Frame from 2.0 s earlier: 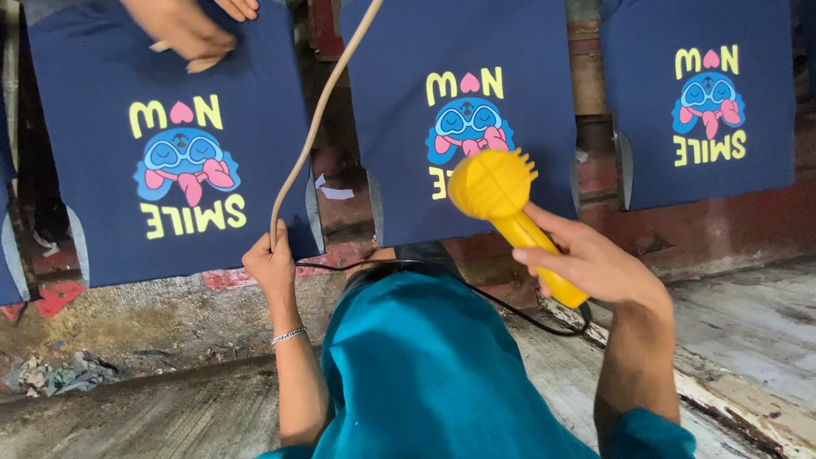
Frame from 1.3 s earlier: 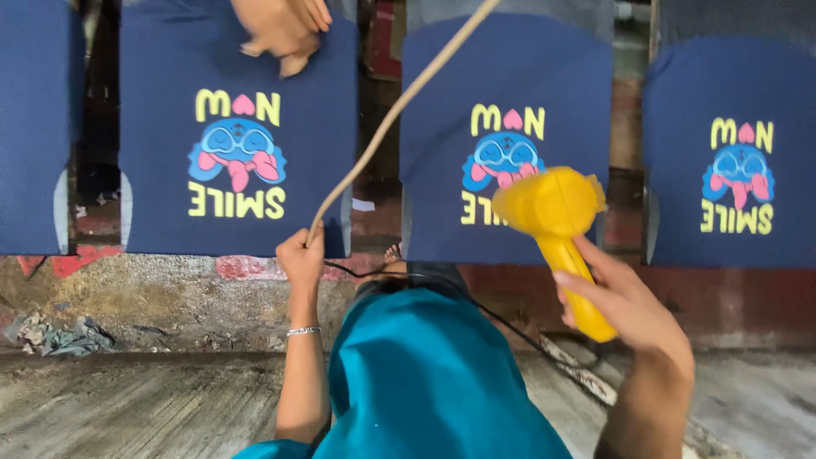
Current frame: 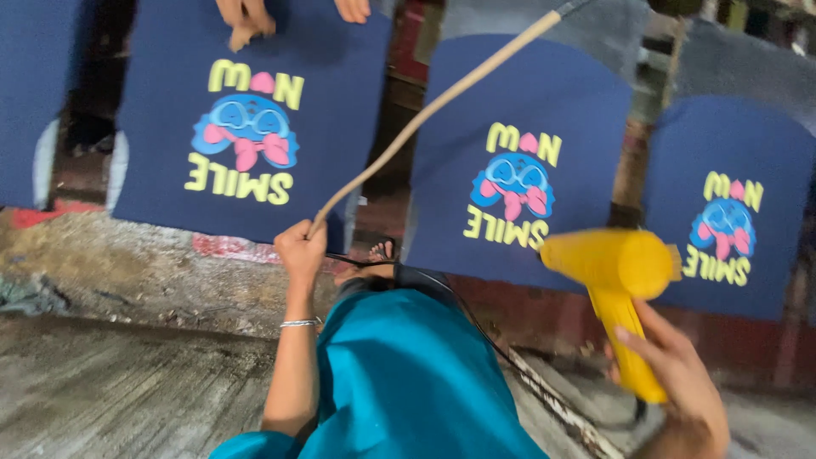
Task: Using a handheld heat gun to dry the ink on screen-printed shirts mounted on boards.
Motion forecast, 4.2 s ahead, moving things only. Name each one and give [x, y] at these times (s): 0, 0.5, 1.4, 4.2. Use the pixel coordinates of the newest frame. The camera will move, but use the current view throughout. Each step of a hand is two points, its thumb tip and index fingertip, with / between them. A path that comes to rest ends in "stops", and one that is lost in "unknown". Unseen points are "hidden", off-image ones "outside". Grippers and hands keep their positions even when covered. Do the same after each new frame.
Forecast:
yellow heat gun: [615, 283] [623, 253] [569, 185] [608, 151]
beige power cable with black tape: [427, 112] [404, 123] [396, 102] hidden
right hand: [614, 330]/[608, 297] [608, 301]/[603, 267] [556, 230]/[572, 192] [591, 193]/[597, 152]

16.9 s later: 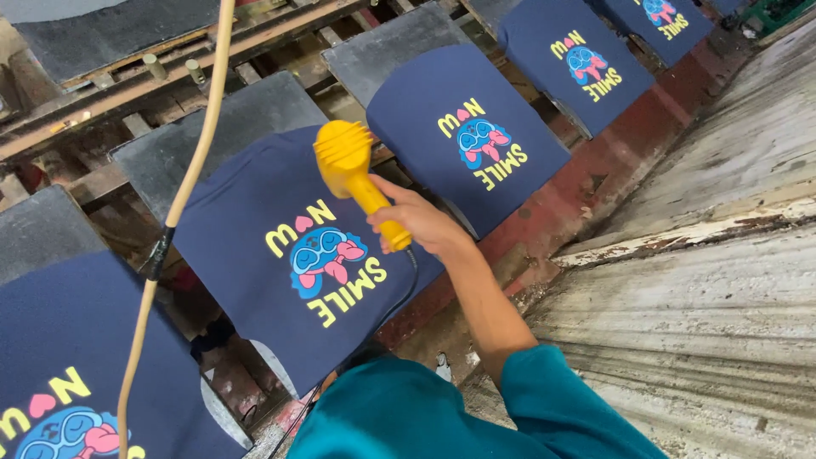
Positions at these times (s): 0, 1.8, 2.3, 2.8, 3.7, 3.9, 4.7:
yellow heat gun: [354, 176] [265, 241] [313, 207] [293, 214] [320, 233] [357, 191] [347, 208]
beige power cable with black tape: hidden hidden hidden hidden [226, 247] [231, 247] [229, 269]
right hand: [363, 221]/[367, 175] [300, 278]/[280, 227] [345, 250]/[325, 204] [322, 265]/[304, 213] [358, 273]/[337, 225] [378, 236]/[371, 192] [369, 253]/[359, 206]

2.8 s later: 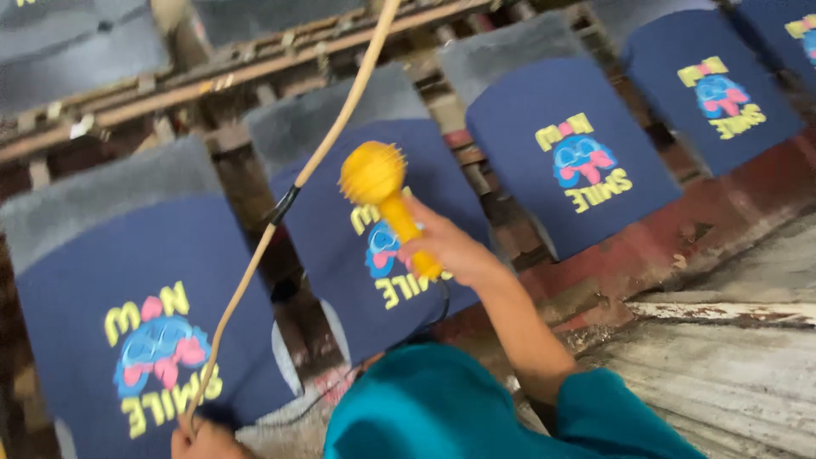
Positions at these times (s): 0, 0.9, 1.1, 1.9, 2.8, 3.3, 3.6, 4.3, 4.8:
yellow heat gun: [386, 198] [406, 221] [448, 187] [436, 202] [415, 235] [424, 224] [429, 242] [445, 269] [406, 259]
beige power cable with black tape: hidden [311, 217] [315, 218] [310, 238] [286, 272] [271, 283] [250, 302] [228, 318] [237, 306]
right hand: [403, 251]/[395, 199] [436, 267]/[422, 217] [461, 236]/[460, 191] [449, 250]/[447, 202] [445, 280]/[431, 230] [450, 274]/[436, 224] [463, 293]/[444, 246] [481, 316]/[453, 266] [431, 312]/[415, 256]

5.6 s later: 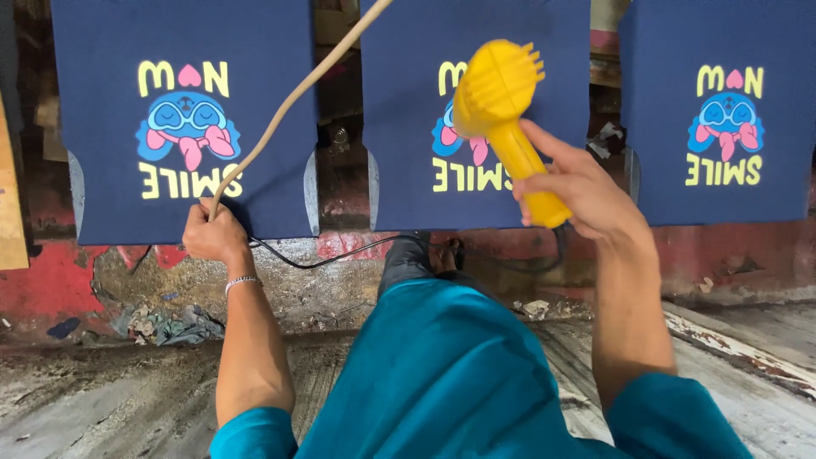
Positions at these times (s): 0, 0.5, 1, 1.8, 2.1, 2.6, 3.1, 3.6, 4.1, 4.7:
yellow heat gun: [500, 115] [514, 111] [538, 86] [586, 124] [584, 163] [575, 169] [602, 177] [572, 203] [543, 196] [548, 193]
beige power cable with black tape: [291, 99] [283, 96] [277, 91] [265, 89] [265, 99] [261, 107] [258, 111] [259, 116] [261, 125] [261, 126]
right hand: [507, 185]/[512, 117] [527, 182]/[532, 114] [539, 158]/[549, 93] [592, 196]/[591, 135] [597, 229]/[588, 160] [595, 242]/[586, 173] [605, 251]/[598, 181] [592, 269]/[582, 196] [569, 264]/[554, 195] [568, 258]/[555, 187]

